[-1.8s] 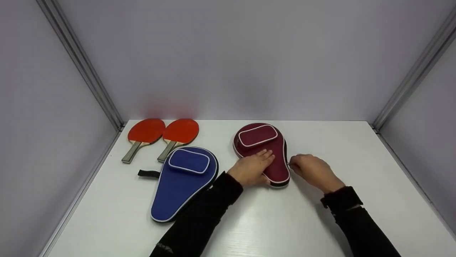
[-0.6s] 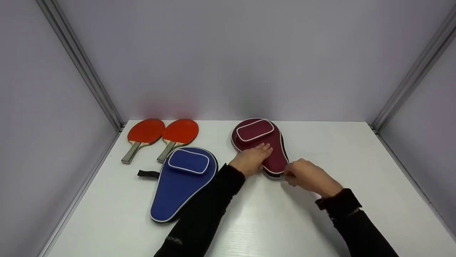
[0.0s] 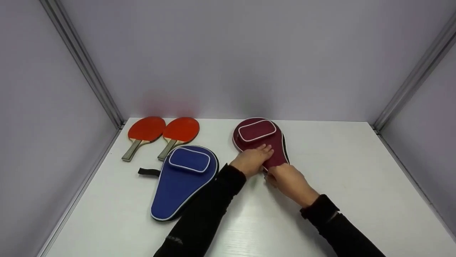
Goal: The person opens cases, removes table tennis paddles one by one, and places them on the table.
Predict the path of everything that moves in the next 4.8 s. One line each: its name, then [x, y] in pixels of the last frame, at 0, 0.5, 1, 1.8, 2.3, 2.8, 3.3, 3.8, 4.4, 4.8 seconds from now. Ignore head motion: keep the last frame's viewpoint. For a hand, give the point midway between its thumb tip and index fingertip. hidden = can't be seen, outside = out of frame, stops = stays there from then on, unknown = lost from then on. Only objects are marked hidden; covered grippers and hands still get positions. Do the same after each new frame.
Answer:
maroon paddle case: [261, 146] [262, 149] [263, 161] [263, 162] [263, 162] [262, 157] [259, 159] [258, 159] [253, 158] [250, 159]
left hand: [268, 157] [267, 164] [269, 177] [270, 182] [278, 173] [272, 158] [256, 144] [247, 139] [237, 152] [237, 161]
right hand: [270, 178] [282, 169] [290, 165] [288, 175] [286, 174] [287, 173] [288, 174] [290, 172] [294, 170] [293, 170]

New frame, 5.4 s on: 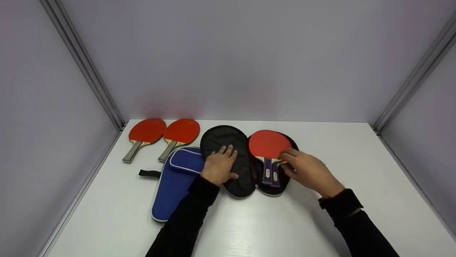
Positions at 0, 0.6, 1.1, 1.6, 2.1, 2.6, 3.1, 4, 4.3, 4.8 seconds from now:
red paddle with purple handle: [268, 151] [266, 150] [268, 150] [275, 144] [279, 138] [291, 132] [313, 126] [349, 130] stops
right hand: [281, 163] [265, 177] [271, 179] [284, 164] [291, 146] [307, 138] [337, 131] [372, 132] [373, 132] [372, 136]

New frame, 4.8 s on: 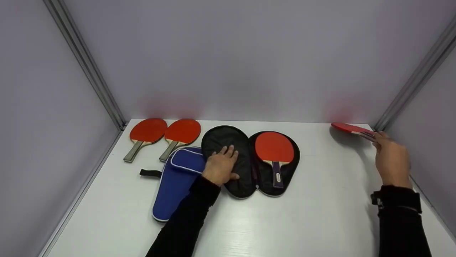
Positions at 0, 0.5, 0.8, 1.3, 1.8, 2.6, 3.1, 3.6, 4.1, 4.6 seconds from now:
red paddle with purple handle: [353, 131] [356, 135] [354, 139] stops
right hand: [373, 138] [372, 151] [367, 158] [365, 161] [359, 147] [317, 142] [294, 155] [282, 172] [277, 179] [275, 180]

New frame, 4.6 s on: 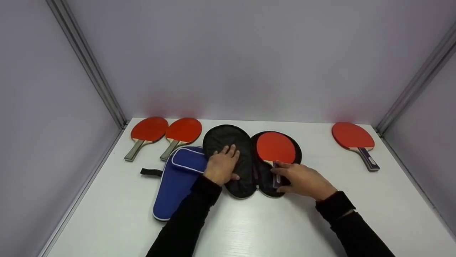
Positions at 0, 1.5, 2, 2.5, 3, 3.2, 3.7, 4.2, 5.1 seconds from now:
red paddle with purple handle: [276, 152] [282, 138] [285, 134] [292, 130] [312, 131] [313, 132] [313, 129] [315, 133] [316, 139]
right hand: [276, 180] [294, 148] [304, 139] [318, 134] [330, 133] [330, 134] [326, 139] [324, 150] [322, 161]

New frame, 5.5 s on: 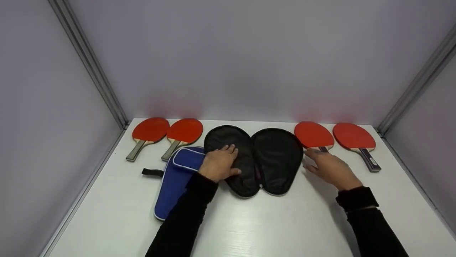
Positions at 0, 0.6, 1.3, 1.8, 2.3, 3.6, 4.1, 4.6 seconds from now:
maroon paddle case: [254, 160] [255, 159] [254, 160] [258, 163] [261, 168] [260, 177] [258, 180] [260, 176]
left hand: [239, 159] [215, 138] [212, 145] [219, 131] [233, 134] [251, 156] [254, 162] [254, 160]
right hand: [304, 159] [297, 167] [297, 170] [297, 172] [294, 176] [289, 178] [275, 186] [262, 206]

